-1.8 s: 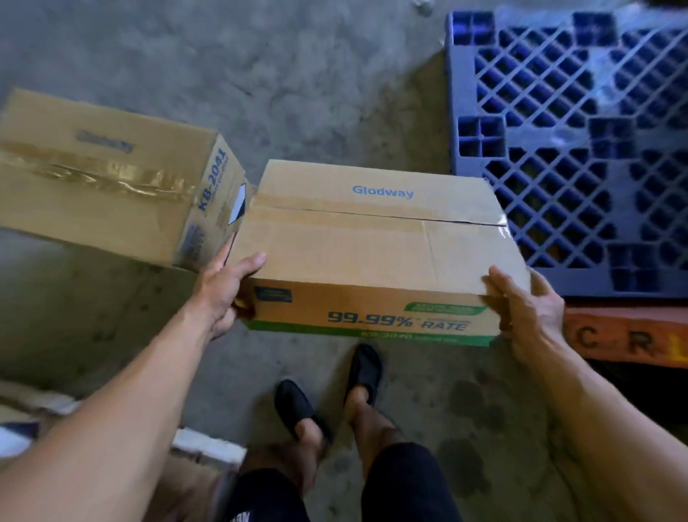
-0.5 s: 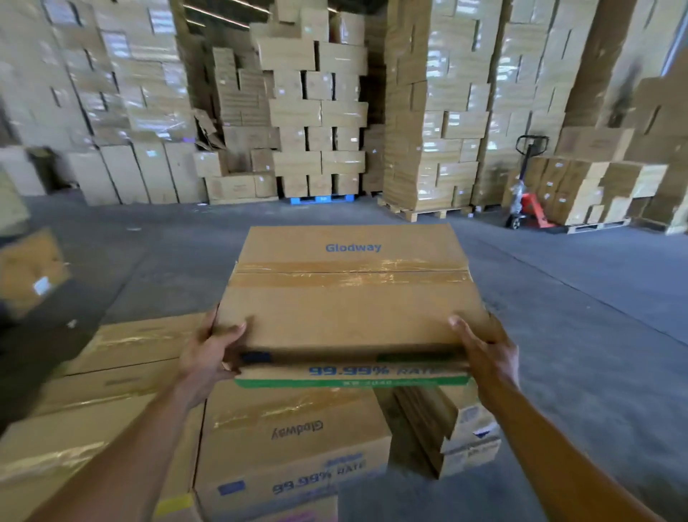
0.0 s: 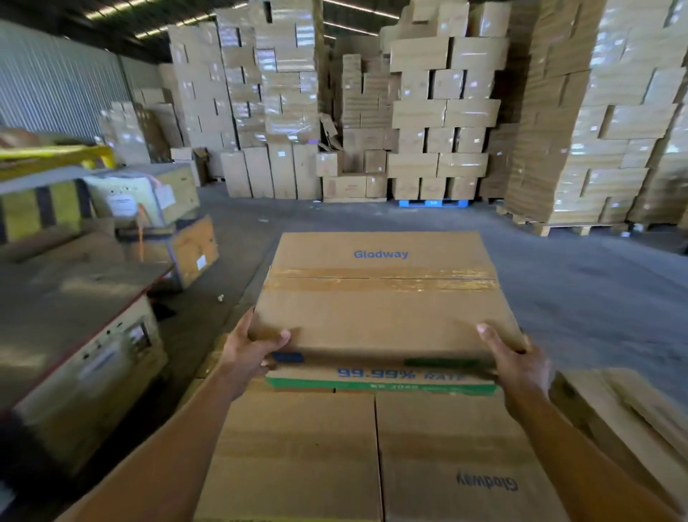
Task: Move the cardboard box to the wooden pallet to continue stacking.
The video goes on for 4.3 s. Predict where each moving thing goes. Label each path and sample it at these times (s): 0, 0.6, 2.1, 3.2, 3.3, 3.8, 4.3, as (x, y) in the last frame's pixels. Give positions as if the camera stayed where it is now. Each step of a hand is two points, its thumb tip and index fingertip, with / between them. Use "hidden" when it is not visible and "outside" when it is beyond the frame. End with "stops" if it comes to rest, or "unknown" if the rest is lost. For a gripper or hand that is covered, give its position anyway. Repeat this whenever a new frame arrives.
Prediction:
Glodway cardboard box with green stripe: (382, 307) (308, 289) (302, 368) (294, 365) stops
left hand: (291, 331)/(259, 307) (235, 311)/(216, 295) (239, 379)/(226, 371) (482, 379)/(465, 352) (530, 386)/(510, 361) outside (626, 385)/(608, 370)
right hand: (483, 325)/(506, 334) (369, 291)/(385, 293) (352, 383)/(369, 386) outside outside outside outside

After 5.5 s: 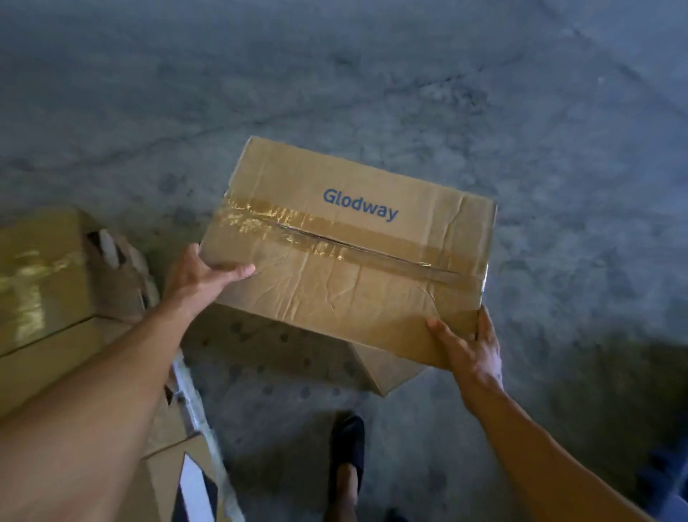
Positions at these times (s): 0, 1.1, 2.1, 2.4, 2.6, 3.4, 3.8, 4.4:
Glodway KB-2041 cardboard box: (349, 253) (4, 363) (58, 394) (9, 413) outside stops
creased Glodway cardboard box: (385, 368) (385, 368) (385, 368) (385, 368) (385, 368) (385, 368) (384, 294) (388, 295)
left hand: (255, 263)/(210, 250) outside outside outside outside (379, 231)/(360, 205) (344, 267)/(330, 242) (343, 268)/(319, 242)
right hand: (430, 314)/(477, 296) outside/(65, 368) (65, 444)/(135, 388) (92, 413)/(161, 355) (217, 359)/(269, 313) (467, 319)/(495, 321) (395, 350)/(426, 366) (405, 353)/(423, 379)

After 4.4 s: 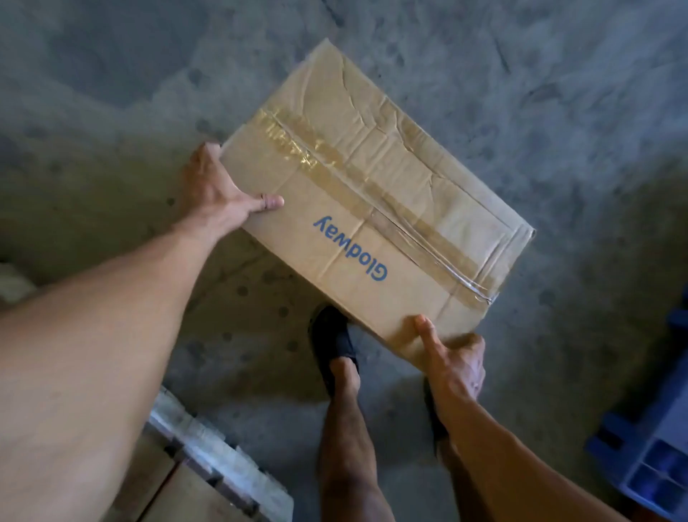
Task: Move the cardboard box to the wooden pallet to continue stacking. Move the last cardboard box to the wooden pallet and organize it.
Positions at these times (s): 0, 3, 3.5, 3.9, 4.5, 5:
creased Glodway cardboard box: (371, 205) outside outside outside outside outside
left hand: (282, 199)/(221, 156) outside outside outside unknown

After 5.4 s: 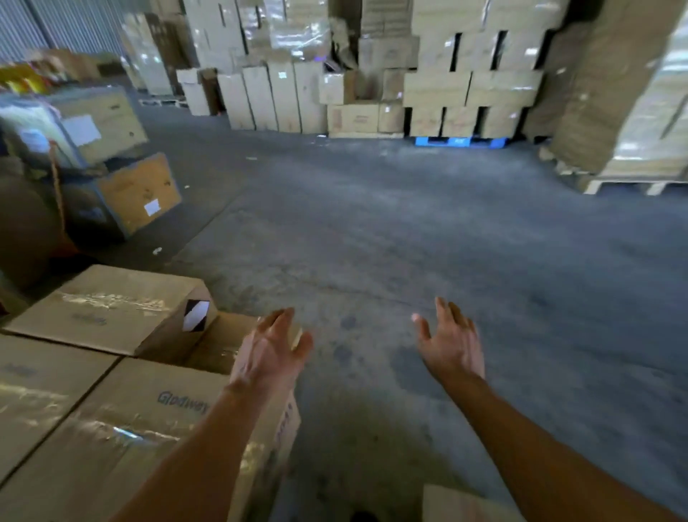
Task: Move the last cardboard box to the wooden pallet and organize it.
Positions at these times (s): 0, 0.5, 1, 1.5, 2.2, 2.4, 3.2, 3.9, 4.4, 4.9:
Glodway KB-2099 cardboard box: (468, 508) (468, 508) (468, 508) outside outside (508, 478) (364, 244) (296, 247) (278, 269) (272, 268)
left hand: (311, 330)/(298, 310) outside outside outside outside outside (330, 298)/(328, 329) (332, 275)/(312, 306) (337, 283)/(318, 311) (333, 260)/(336, 282)
right hand: (418, 315)/(440, 299) outside (583, 516)/(577, 478) outside/(496, 503) (514, 497)/(517, 466) (521, 424)/(515, 393) (400, 209)/(406, 201) (294, 211)/(283, 210) (277, 233)/(247, 230) (249, 240)/(213, 247)

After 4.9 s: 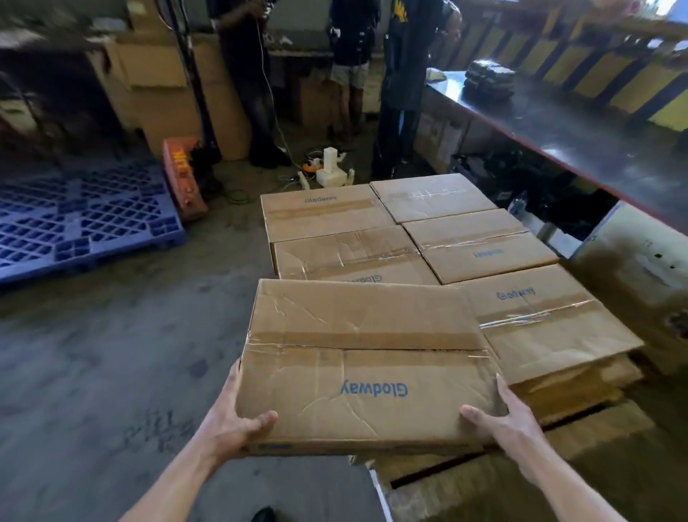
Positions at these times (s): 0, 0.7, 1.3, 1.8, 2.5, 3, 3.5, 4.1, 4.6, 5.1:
Glodway KB-2099 cardboard box: (365, 364) (385, 372) (379, 367) (375, 368) (361, 368) (361, 368) (361, 368) (352, 400) (346, 382) (352, 387)
cardboard box with diamond label: hidden hidden hidden hidden hidden hidden hidden (343, 391) (339, 406) (360, 402)
left hand: (280, 415)/(251, 354) (326, 436)/(283, 396) (324, 423)/(282, 392) (335, 412)/(297, 346) (284, 374)/(304, 343) (134, 442)/(183, 421) (253, 402)/(260, 405) (319, 418)/(328, 395) (318, 428)/(331, 412) (336, 425)/(350, 409)
right hand: (459, 406)/(492, 371) (471, 388)/(485, 356) (452, 383)/(472, 339) (453, 380)/(474, 342) (331, 390)/(358, 400) (208, 410)/(241, 424) (264, 360)/(289, 363) (282, 382)/(284, 381) (291, 387)/(287, 387) (295, 383)/(298, 375)

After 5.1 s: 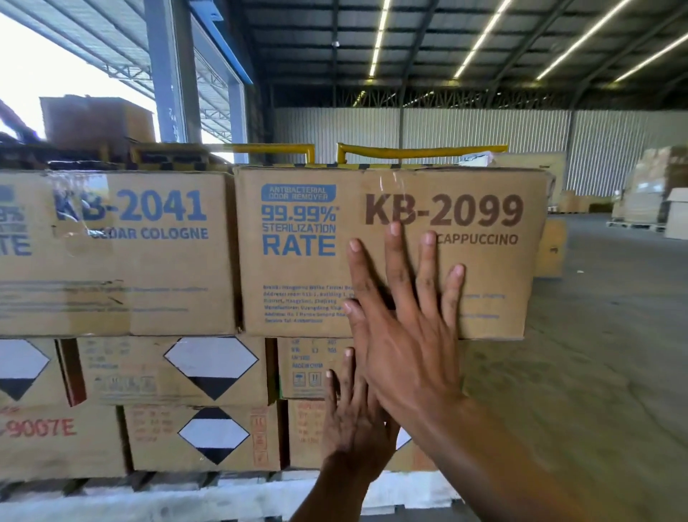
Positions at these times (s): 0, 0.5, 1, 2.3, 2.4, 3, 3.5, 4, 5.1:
Glodway KB-2041 cardboard box: (113, 253) (113, 253) (113, 253) (113, 253) (113, 253) (113, 253) (113, 253) (98, 243) (136, 235)
Glodway KB-2099 cardboard box: (387, 253) (385, 237) (376, 229) (372, 228) (372, 228) (384, 231) stops
cardboard box with diamond label: (365, 369) (358, 344) (364, 333) (367, 325) (367, 325) (386, 326) stops
cardboard box with diamond label: (174, 371) (174, 371) (174, 371) (174, 371) (174, 371) (174, 371) (174, 371) (169, 365) (182, 352)
left hand: (398, 409)/(384, 359) (390, 393)/(368, 356) (393, 388)/(368, 344) (392, 381)/(368, 337) (394, 383)/(367, 337) (319, 444)/(276, 384) (193, 417)/(185, 360) (185, 425)/(176, 372) (209, 405)/(196, 350)
right hand: (353, 302)/(361, 243) (345, 282)/(353, 233) (347, 271)/(355, 229) (352, 274)/(357, 236) (352, 277)/(358, 238) (258, 286)/(291, 214) (69, 312)/(94, 223) (67, 299)/(81, 234) (103, 294)/(126, 230)

